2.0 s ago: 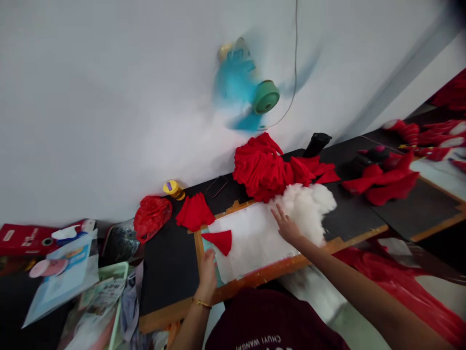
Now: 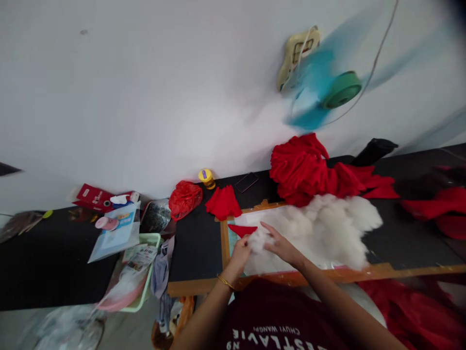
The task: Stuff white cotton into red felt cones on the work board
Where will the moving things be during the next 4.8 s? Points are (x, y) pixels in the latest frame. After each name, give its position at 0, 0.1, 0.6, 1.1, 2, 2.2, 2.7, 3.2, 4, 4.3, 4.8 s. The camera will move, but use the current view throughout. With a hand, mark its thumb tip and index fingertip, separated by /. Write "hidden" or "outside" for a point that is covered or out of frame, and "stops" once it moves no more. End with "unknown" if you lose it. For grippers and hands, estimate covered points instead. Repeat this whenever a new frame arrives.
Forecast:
wad of white cotton: (258, 240) (258, 241) (253, 243) (255, 241) (253, 239) (254, 242) (262, 241) (265, 244) stops
left hand: (257, 243)/(259, 240) (255, 242)/(257, 241) (252, 247)/(252, 239) (258, 245)/(255, 233) (254, 238)/(250, 233) (258, 239)/(256, 233) (258, 239)/(261, 237) (259, 242)/(259, 246) (258, 245)/(256, 236) (260, 242)/(261, 236) (270, 245)/(270, 239)
right hand: (264, 244)/(259, 227) (265, 241)/(257, 233) (259, 242)/(256, 240) (264, 244)/(261, 236) (271, 239)/(270, 237) (265, 247)/(259, 238) (273, 238)/(267, 230) (274, 238)/(271, 241) (277, 245)/(272, 245) (270, 246)/(261, 233) (282, 240)/(279, 226)

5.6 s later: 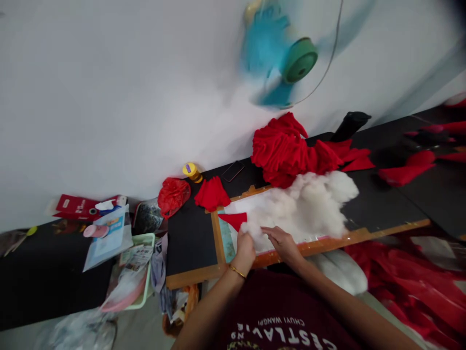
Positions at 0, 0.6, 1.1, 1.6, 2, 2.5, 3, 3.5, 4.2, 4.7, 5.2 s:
red felt cone: (236, 221) (236, 221) (236, 221) (236, 221) (236, 219) (241, 227) (235, 230) (220, 238) (231, 227) (223, 221) (223, 224)
wad of white cotton: (254, 234) (254, 228) (254, 224) (264, 235) (281, 231) (254, 229) (254, 234) hidden hidden hidden hidden
right hand: (268, 235)/(260, 230) (268, 237)/(265, 235) (259, 222)/(255, 214) (264, 237)/(260, 234) (281, 229)/(279, 231) (255, 227)/(253, 226) (250, 227)/(247, 229) (239, 236)/(233, 239) (231, 234)/(226, 235) (227, 228)/(220, 220) (225, 227)/(218, 221)

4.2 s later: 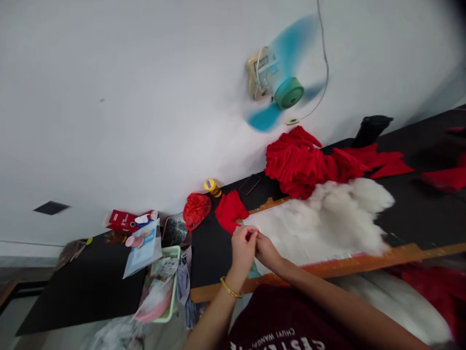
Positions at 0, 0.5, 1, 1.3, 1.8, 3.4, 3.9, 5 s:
red felt cone: (249, 235) (241, 229) (241, 231) (235, 230) (241, 226) (250, 244) (235, 238) (240, 245)
left hand: (255, 233)/(258, 231) (231, 226)/(222, 217) unknown
right hand: (249, 242)/(245, 243) (245, 235)/(238, 228) (243, 234)/(237, 229) (239, 244)/(233, 228) (248, 240)/(247, 232) (251, 248)/(244, 244) (254, 251)/(249, 234) (256, 253)/(245, 254)

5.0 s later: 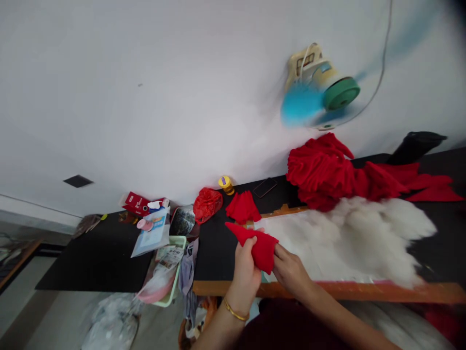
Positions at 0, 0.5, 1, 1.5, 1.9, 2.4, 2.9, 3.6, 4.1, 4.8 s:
red felt cone: (257, 246) (264, 248) (256, 239) (254, 238) (258, 235) (259, 240) (261, 243) (258, 239) (257, 240) (256, 233)
wad of white cotton: hidden hidden (266, 245) (259, 238) (273, 233) hidden hidden hidden (261, 240) (259, 232)
left hand: (257, 236)/(253, 229) (271, 237)/(259, 230) (249, 225)/(257, 227) (248, 223)/(255, 227) (260, 230)/(262, 224) (257, 230)/(264, 229) (263, 236)/(268, 234) (256, 224)/(256, 223) (250, 225)/(256, 227) (248, 221)/(256, 223)
right hand: (273, 257)/(260, 256) (268, 257)/(256, 252) (269, 248)/(264, 244) (270, 253)/(262, 247) (272, 247)/(263, 245) (272, 249)/(266, 248) (277, 256)/(266, 253) (272, 259)/(256, 255) (279, 247)/(265, 241) (272, 236)/(264, 234)

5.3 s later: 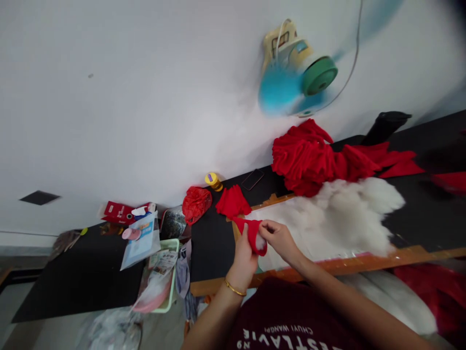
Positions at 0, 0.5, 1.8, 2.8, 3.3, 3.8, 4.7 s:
red felt cone: (251, 233) (252, 237) (257, 232) (275, 230) (374, 247) (459, 208) (459, 208)
wad of white cotton: (260, 241) (255, 236) hidden hidden hidden (451, 206) (451, 206)
left hand: (248, 222)/(254, 225) (249, 226)/(254, 232) (261, 235)/(252, 222) (279, 245)/(272, 234) (301, 254)/(296, 245) (272, 247)/(273, 247) (257, 236)/(258, 237)
right hand: (259, 230)/(259, 237) (261, 250)/(252, 250) (266, 243)/(266, 232) (267, 240)/(263, 236) (363, 235)/(361, 244) (389, 210)/(383, 207) (295, 215)/(293, 214)

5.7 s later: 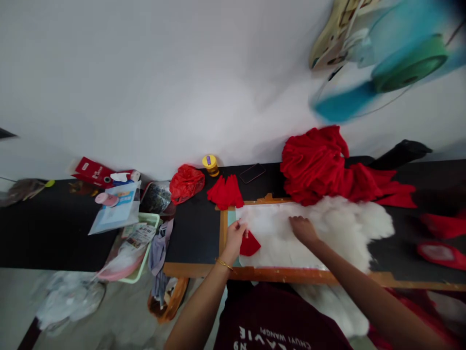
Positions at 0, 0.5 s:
small tuft of white cotton: (243, 222) (259, 247)
left hand: (249, 223)/(246, 229) (260, 246)/(259, 247)
right hand: (296, 226)/(288, 223) (261, 250)/(254, 246)

